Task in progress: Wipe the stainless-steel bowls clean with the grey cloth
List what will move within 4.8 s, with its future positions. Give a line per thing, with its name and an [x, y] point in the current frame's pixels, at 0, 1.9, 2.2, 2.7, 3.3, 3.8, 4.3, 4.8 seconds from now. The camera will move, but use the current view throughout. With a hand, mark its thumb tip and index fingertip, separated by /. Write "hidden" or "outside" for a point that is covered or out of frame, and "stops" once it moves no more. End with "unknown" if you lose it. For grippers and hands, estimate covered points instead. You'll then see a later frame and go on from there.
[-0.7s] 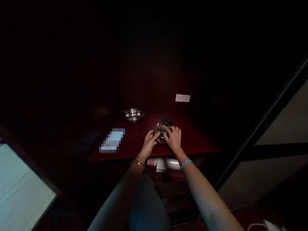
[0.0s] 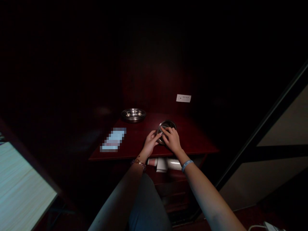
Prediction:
small stainless-steel bowl: [167, 131] [157, 127] [156, 127] [163, 129] [157, 131] [161, 130] [161, 136] [159, 136]
grey cloth: [163, 132] [173, 134] [175, 134] [169, 140] [163, 128] [159, 130] [166, 129] [164, 129]
left hand: [162, 134]/[160, 132] [153, 130]/[152, 129] [153, 130]/[150, 127] [158, 130]/[155, 128] [160, 130]/[163, 130] [155, 128]/[158, 128] [153, 127]/[158, 132] [151, 128]/[155, 133]
right hand: [163, 135]/[161, 127] [180, 128]/[176, 127] [180, 129]/[178, 127] [170, 130]/[170, 126] [166, 135]/[162, 125] [160, 137]/[156, 130] [169, 130]/[165, 126] [168, 130]/[164, 126]

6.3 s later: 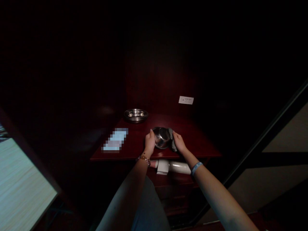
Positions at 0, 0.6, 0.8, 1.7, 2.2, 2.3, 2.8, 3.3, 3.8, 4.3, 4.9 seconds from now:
small stainless-steel bowl: [161, 137] [157, 135] [157, 134] [157, 134] [159, 136] [159, 135] [159, 134] [159, 133] [158, 133] [165, 132] [166, 132]
grey cloth: [172, 139] [166, 143] [162, 139] [157, 133] [171, 137] [173, 135] [175, 134] [171, 133] [169, 136] [175, 137] [176, 136]
right hand: [173, 131]/[171, 138] [167, 141]/[165, 134] [164, 144]/[162, 134] [158, 125]/[155, 126] [173, 130]/[170, 130] [175, 129]/[173, 130] [178, 128]/[174, 129] [174, 129]/[172, 127] [169, 131]/[167, 133] [174, 129]/[171, 133] [175, 129]/[172, 132]

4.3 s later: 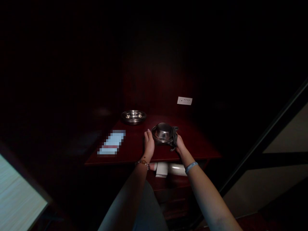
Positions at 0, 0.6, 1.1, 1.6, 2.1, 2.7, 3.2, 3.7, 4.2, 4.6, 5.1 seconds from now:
grey cloth: [174, 138] [175, 137] [177, 136] [167, 128] [161, 132] [161, 138] [160, 139] [163, 135] [166, 133] [164, 133] [163, 139]
left hand: [149, 131]/[151, 130] [158, 138]/[156, 126] [157, 137]/[155, 127] [157, 135]/[156, 130] [158, 131]/[158, 131] [156, 131]/[158, 135] [153, 131]/[158, 139] [156, 132]/[157, 133] [161, 133]/[162, 131] [162, 134]/[162, 131] [157, 132]/[159, 133]
right hand: [173, 130]/[170, 134] [174, 130]/[171, 133] [177, 128]/[173, 129] [171, 134]/[168, 126] [165, 138]/[162, 130] [161, 143]/[159, 137] [161, 148]/[156, 138] [165, 141]/[163, 136] [167, 138]/[166, 129] [164, 141]/[160, 133] [164, 143]/[160, 140]

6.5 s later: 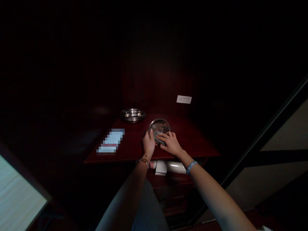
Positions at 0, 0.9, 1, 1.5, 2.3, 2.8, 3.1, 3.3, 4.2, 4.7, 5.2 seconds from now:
small stainless-steel bowl: [159, 130] [165, 127] [163, 127] [159, 129] [161, 130] [161, 129] [162, 128] [163, 129] [163, 130] [164, 133] [166, 134]
grey cloth: [159, 138] [164, 135] [164, 136] [159, 134] [159, 134] [162, 138] [162, 137] [164, 138] [160, 137] [163, 133] [164, 133]
left hand: [152, 130]/[153, 130] [165, 135]/[158, 126] [165, 135]/[155, 125] [152, 129]/[151, 126] [152, 128]/[156, 128] [161, 132]/[159, 130] [161, 131]/[160, 129] [166, 135]/[159, 128] [158, 129]/[159, 128] [158, 129]/[160, 132] [160, 131]/[162, 134]
right hand: [161, 145]/[156, 136] [166, 139]/[163, 133] [164, 139]/[161, 134] [162, 142]/[157, 135] [162, 141]/[158, 135] [158, 143]/[156, 137] [164, 142]/[160, 136] [163, 142]/[159, 136] [160, 140]/[157, 139] [165, 136]/[163, 134] [164, 135]/[163, 130]

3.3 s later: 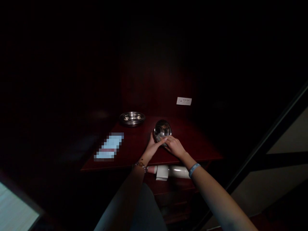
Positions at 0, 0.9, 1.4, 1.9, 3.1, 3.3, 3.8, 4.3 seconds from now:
small stainless-steel bowl: [163, 132] [163, 133] [164, 136] stops
grey cloth: [164, 141] [160, 140] [163, 136] stops
left hand: [166, 139]/[159, 131] [157, 132]/[158, 131] [158, 132]/[160, 135] [160, 134]/[162, 137] [157, 133]/[161, 133] [158, 133]/[162, 134] [158, 134]/[161, 134] [160, 135]/[162, 137]
right hand: [164, 146]/[159, 140] [160, 144]/[157, 142] [165, 139]/[164, 137] [164, 139]/[163, 133] [166, 139]/[165, 134] [166, 138]/[165, 134] [166, 140]/[165, 139] [166, 139]/[164, 133]

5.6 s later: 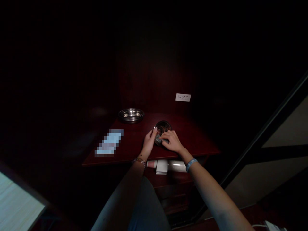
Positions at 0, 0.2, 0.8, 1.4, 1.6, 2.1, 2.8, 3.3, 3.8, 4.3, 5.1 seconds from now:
small stainless-steel bowl: [163, 132] [160, 130] [159, 130] [155, 129] [157, 130] [161, 127] [160, 129] [163, 127] [160, 128] [163, 127] [163, 128]
grey cloth: [160, 139] [158, 138] [161, 131] [155, 131] [159, 132] [163, 135] [158, 137] [162, 137] [160, 137] [163, 137] [163, 138]
left hand: [156, 130]/[159, 132] [153, 129]/[156, 130] [153, 129]/[157, 131] [147, 128]/[151, 127] [150, 128]/[153, 130] [163, 135]/[155, 128] [152, 128]/[156, 129] [162, 134]/[158, 127] [156, 129]/[153, 124] [161, 133]/[158, 130] [163, 134]/[157, 124]
right hand: [162, 142]/[158, 140] [160, 141]/[155, 136] [165, 135]/[163, 131] [162, 141]/[158, 131] [165, 140]/[159, 132] [165, 138]/[161, 132] [160, 143]/[156, 134] [162, 141]/[159, 134] stops

